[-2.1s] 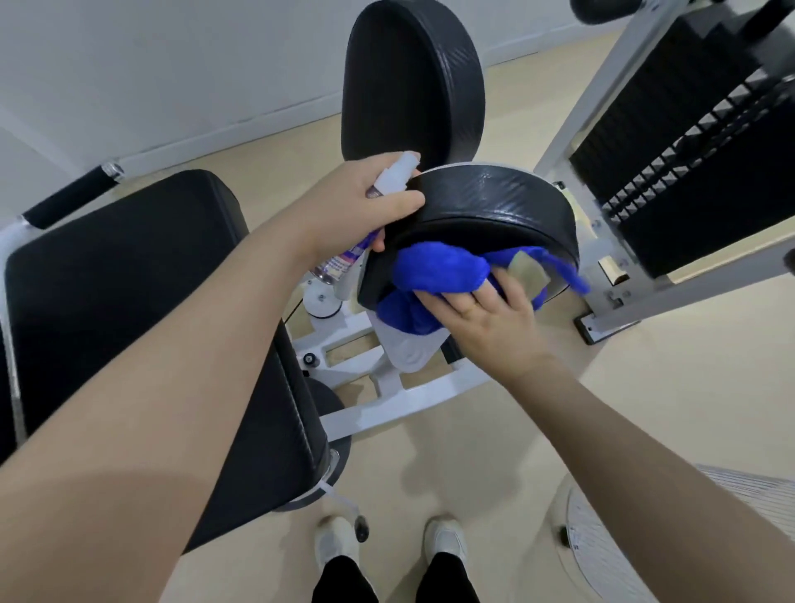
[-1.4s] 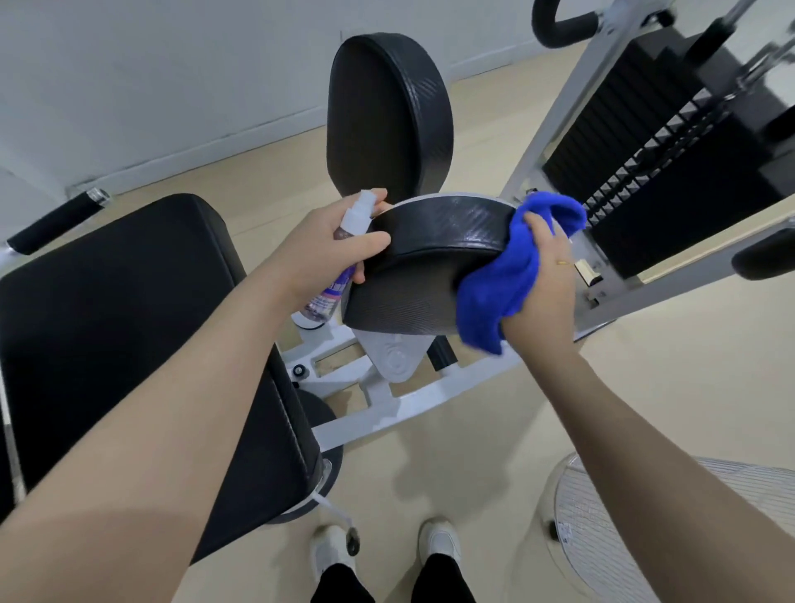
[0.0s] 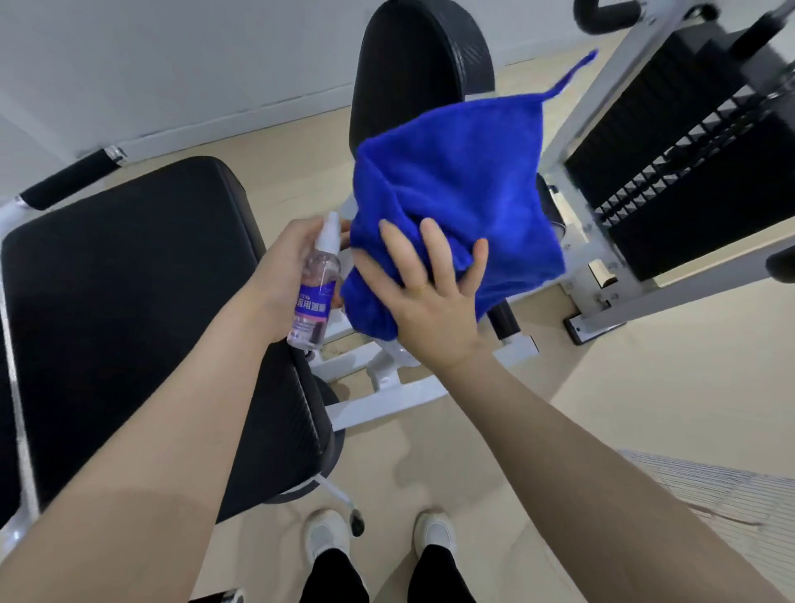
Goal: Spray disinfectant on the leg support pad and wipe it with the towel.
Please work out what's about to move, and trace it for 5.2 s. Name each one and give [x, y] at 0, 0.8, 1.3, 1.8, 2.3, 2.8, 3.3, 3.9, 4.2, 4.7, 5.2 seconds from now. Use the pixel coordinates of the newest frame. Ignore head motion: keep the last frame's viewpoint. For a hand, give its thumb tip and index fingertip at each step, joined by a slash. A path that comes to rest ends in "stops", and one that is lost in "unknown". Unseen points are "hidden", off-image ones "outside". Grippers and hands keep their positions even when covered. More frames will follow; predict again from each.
small clear spray bottle: [318, 283] [343, 253] [349, 259] [373, 262] [314, 290] [339, 227] [359, 169] [373, 90] [359, 110] [314, 159] [281, 111]
blue towel: [453, 205] [505, 240] [532, 243] [536, 176] [535, 286] [512, 303] [502, 153] [522, 107] [464, 41] [428, 176] [371, 128]
black oval leg support pad: [447, 242] [446, 229] [472, 230] [518, 229] [532, 332] [514, 252] stops
black oval leg support pad: [420, 72] [420, 72] [420, 72] [420, 72] [420, 72] [420, 72] [420, 72] [420, 72] [420, 72] [400, 85] [416, 81]
left hand: [326, 217]/[359, 232] [354, 181]/[385, 214] [354, 187]/[378, 222] [378, 174]/[398, 212] [314, 205]/[347, 221] [355, 184]/[340, 135] [365, 129]/[367, 83] [380, 85]/[379, 53] [366, 108]/[363, 75] [323, 144]/[303, 120] [295, 93]/[264, 65]
right hand: [379, 269]/[367, 245] [507, 229]/[539, 174] [548, 226]/[561, 227] [515, 207]/[510, 177] [467, 282]/[469, 273] [472, 236]/[444, 231] [516, 99]/[469, 85] [560, 47]/[527, 23] [486, 1]/outside [419, 156]/[414, 151] [392, 79]/[385, 77]

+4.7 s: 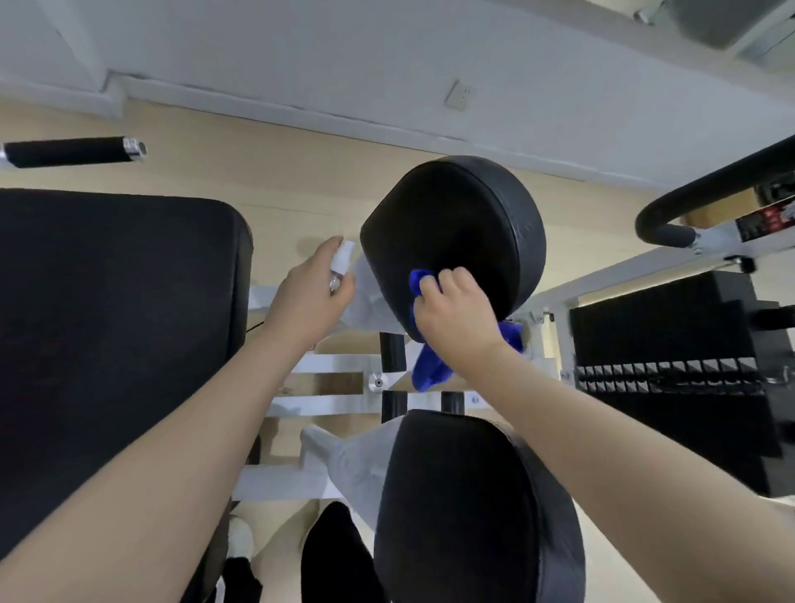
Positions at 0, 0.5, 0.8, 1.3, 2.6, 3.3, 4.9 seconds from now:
small clear spray bottle: [335, 276] [323, 222] [369, 213] [483, 269] [411, 161] [365, 151] [342, 180]
blue towel: [441, 338] [406, 276] [494, 233] [576, 339] [464, 260] [463, 237] [392, 278]
black oval leg support pad: [453, 242] [470, 258] [461, 294] [470, 266] [444, 249] [416, 206] [420, 215]
left hand: [351, 269]/[342, 230] [345, 214]/[327, 169] [395, 215]/[389, 178] [536, 307]/[535, 242] [445, 179]/[461, 138] [413, 179]/[411, 152] [400, 185]/[385, 170]
right hand: [441, 316]/[439, 305] [447, 245]/[442, 232] [561, 230]/[540, 187] [583, 308]/[620, 335] [490, 241]/[542, 224] [473, 220]/[490, 218] [438, 277]/[436, 284]

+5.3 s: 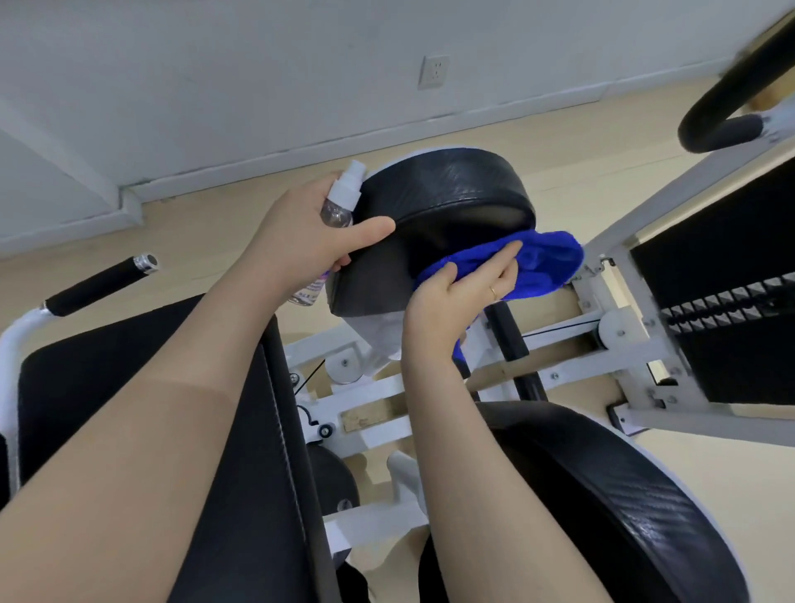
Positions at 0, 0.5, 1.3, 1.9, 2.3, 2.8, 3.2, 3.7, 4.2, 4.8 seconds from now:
small clear spray bottle: [328, 231] [324, 246] [300, 268] [284, 289] [282, 275] [313, 248] [348, 225] [335, 241] [333, 316] [374, 362]
blue towel: [515, 267] [477, 264] [428, 289] [347, 238] [362, 241] [381, 251] [407, 249] [412, 247] [433, 257] [468, 244]
black oval leg support pad: [429, 230] [444, 220] [431, 224] [431, 231] [445, 227] [461, 231] [468, 244] [504, 263] [512, 285] [459, 253]
left hand: [388, 211]/[365, 194] [375, 242]/[367, 199] [347, 255]/[340, 219] [304, 293]/[321, 254] [273, 185]/[326, 227] [327, 168]/[373, 219] [381, 158]/[389, 215] [336, 186]/[356, 206] [337, 274]/[352, 291] [385, 334]/[397, 338]
right hand: [456, 277]/[518, 252] [438, 267]/[459, 245] [449, 266]/[453, 244] [352, 224]/[343, 211] [339, 269]/[337, 270] [374, 268]/[365, 256] [430, 243]/[425, 247] [432, 262]/[429, 241] [431, 278]/[432, 253] [493, 272]/[488, 268]

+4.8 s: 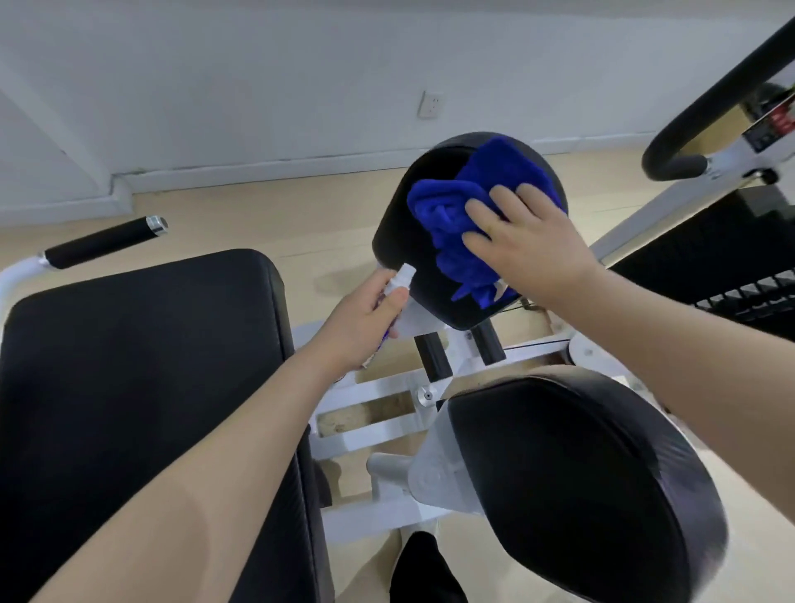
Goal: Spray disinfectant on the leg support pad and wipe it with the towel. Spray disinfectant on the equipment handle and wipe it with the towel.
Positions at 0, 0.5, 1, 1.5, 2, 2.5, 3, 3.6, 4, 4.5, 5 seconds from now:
small clear spray bottle: [390, 308] [406, 221] [485, 220] [461, 244] [477, 252] [499, 292] [503, 305] outside outside outside outside
blue towel: [478, 214] [509, 137] [539, 230] [545, 244] [546, 263] [536, 319] [543, 308] [683, 380] outside outside outside
black oval leg support pad: [466, 230] [482, 239] [496, 266] [483, 245] stops
left hand: [403, 282]/[413, 288] [424, 204]/[424, 203] [502, 203]/[519, 194] [485, 211]/[477, 203] [500, 226]/[479, 191] [509, 273]/[514, 269] [522, 293]/[519, 283] outside outside outside outside
right hand: [499, 239]/[494, 237] [520, 153]/[515, 114] [551, 202]/[542, 196] [567, 256]/[555, 233] [568, 264]/[563, 240] [549, 325]/[531, 309] [557, 316]/[549, 299] [710, 368]/[698, 351] outside outside outside

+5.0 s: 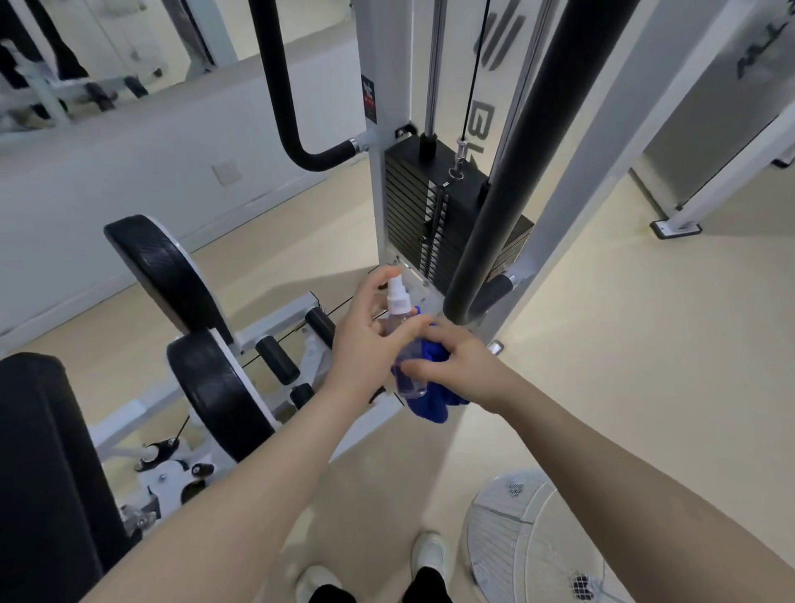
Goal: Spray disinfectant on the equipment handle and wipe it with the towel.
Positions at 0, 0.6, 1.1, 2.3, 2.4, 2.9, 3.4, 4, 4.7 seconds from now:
small clear spray bottle: [405, 342] [425, 304] [466, 250] [428, 223] [429, 225] [421, 254] [402, 293] [412, 310] [417, 301]
blue towel: [435, 383] [461, 335] [546, 325] [572, 151] [544, 159] [563, 132] [557, 192] [497, 311] [522, 262]
left hand: [426, 310]/[407, 265] [438, 286]/[420, 246] [488, 241]/[480, 195] [449, 196]/[416, 149] [452, 200]/[428, 160] [444, 225]/[434, 205] [422, 273]/[420, 263] [430, 295]/[427, 277] [438, 292]/[442, 268]
right hand: [400, 364]/[397, 349] [436, 340]/[447, 319] [538, 278]/[532, 297] [603, 91]/[612, 72] [555, 139]/[558, 128] [514, 130]/[597, 79] [498, 197]/[523, 185] [472, 312]/[482, 332] [555, 238]/[537, 262]

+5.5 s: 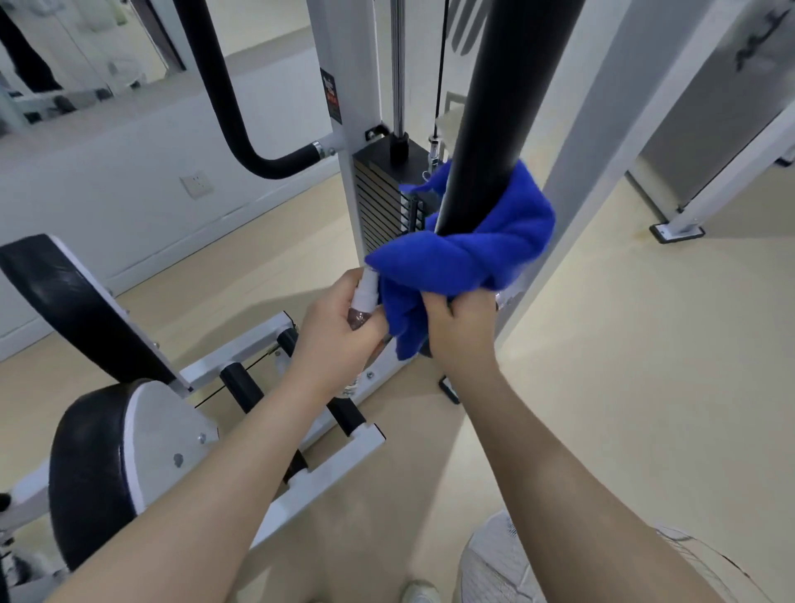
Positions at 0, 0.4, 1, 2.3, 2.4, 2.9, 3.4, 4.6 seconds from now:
small clear spray bottle: [358, 323] [359, 335] [362, 323] [396, 332] [396, 328] [395, 322] [391, 326] [420, 10]
blue towel: [462, 255] [458, 308] [454, 369] [447, 343] [460, 323] [492, 328] [474, 317] [527, 187]
left hand: [389, 303]/[395, 288] [389, 317]/[392, 282] [393, 305]/[405, 268] [438, 315]/[428, 304] [438, 314]/[429, 300] [438, 315]/[430, 298] [425, 304]/[422, 269] outside

